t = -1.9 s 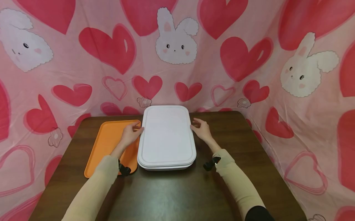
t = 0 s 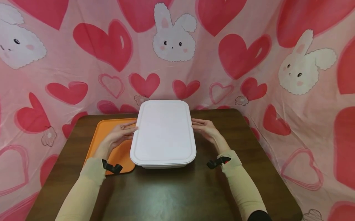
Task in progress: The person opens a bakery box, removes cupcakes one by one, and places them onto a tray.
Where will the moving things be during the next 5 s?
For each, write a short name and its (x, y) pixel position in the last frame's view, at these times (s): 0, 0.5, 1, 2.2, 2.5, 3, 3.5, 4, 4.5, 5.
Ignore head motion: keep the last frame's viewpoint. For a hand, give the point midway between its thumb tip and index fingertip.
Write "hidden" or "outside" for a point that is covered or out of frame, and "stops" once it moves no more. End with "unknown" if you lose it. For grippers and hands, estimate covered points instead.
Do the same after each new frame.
white box lid: (164, 131) (177, 130) (188, 129) (211, 131) (216, 130) (219, 129) (222, 132) (221, 135) (220, 138) (219, 140)
left hand: (135, 125) (149, 124) (161, 122) (186, 123) (194, 124) (204, 133) (208, 139) (209, 142) (209, 146) (209, 147)
right hand: (192, 123) (204, 123) (213, 123) (235, 127) (237, 126) (239, 126) (240, 129) (236, 132) (234, 135) (234, 135)

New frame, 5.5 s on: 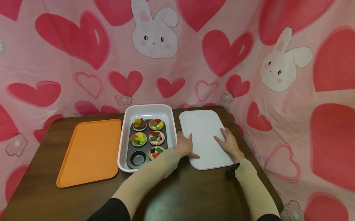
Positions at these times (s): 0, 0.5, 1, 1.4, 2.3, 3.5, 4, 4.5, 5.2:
left hand: (195, 147) (195, 147) (195, 148) (196, 142) (167, 129) (141, 124) (140, 125) (140, 127) (142, 124)
right hand: (220, 133) (219, 133) (219, 134) (216, 133) (192, 139) (169, 151) stops

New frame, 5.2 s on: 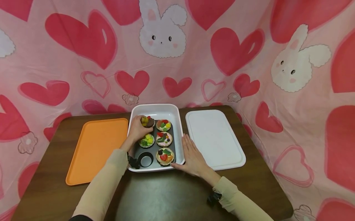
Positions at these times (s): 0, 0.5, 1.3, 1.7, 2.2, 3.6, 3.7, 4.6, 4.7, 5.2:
chocolate cupcake with fruit: (148, 122) (148, 119) (138, 114) (128, 116) (120, 118) (120, 122) stops
left hand: (148, 123) (149, 121) (138, 114) (128, 116) (119, 117) (117, 121) (117, 121) (114, 121) (113, 120) (116, 119)

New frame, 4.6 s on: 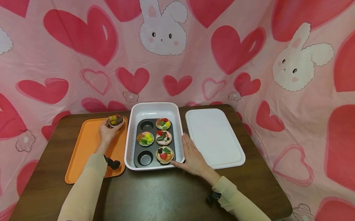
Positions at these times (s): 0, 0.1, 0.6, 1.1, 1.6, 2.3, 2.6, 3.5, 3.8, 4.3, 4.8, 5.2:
cupcake with yellow and green topping: (145, 139) (145, 139) (145, 139) (145, 139) (145, 139) (146, 139) (146, 139) (145, 136) (141, 130) (135, 128) (128, 127) (123, 126)
left hand: (113, 120) (113, 119) (116, 117) (135, 129) (147, 138) (147, 140) (147, 141) (147, 137) (143, 132) (136, 127) (127, 126) (122, 125)

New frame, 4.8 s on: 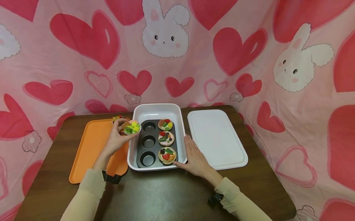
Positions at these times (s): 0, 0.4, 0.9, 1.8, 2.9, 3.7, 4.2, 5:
cupcake with yellow and green topping: (130, 128) (126, 126) (113, 126) (101, 125) stops
left hand: (130, 127) (125, 126) (111, 125) (99, 124) (95, 122) (95, 124) (95, 125) (119, 119)

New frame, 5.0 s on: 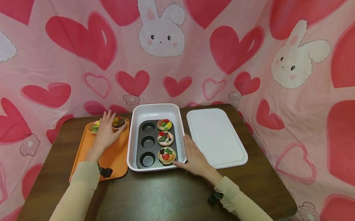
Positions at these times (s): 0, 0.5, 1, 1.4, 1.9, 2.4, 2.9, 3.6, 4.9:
cupcake with red, yellow and green topping: (165, 125) (165, 125) (165, 125) (165, 125) (165, 125) (164, 125) (164, 125) (164, 125) (158, 117)
left hand: (118, 120) (144, 122) (158, 125) (162, 124) (162, 125) (164, 127) (164, 127) (163, 125) (157, 117)

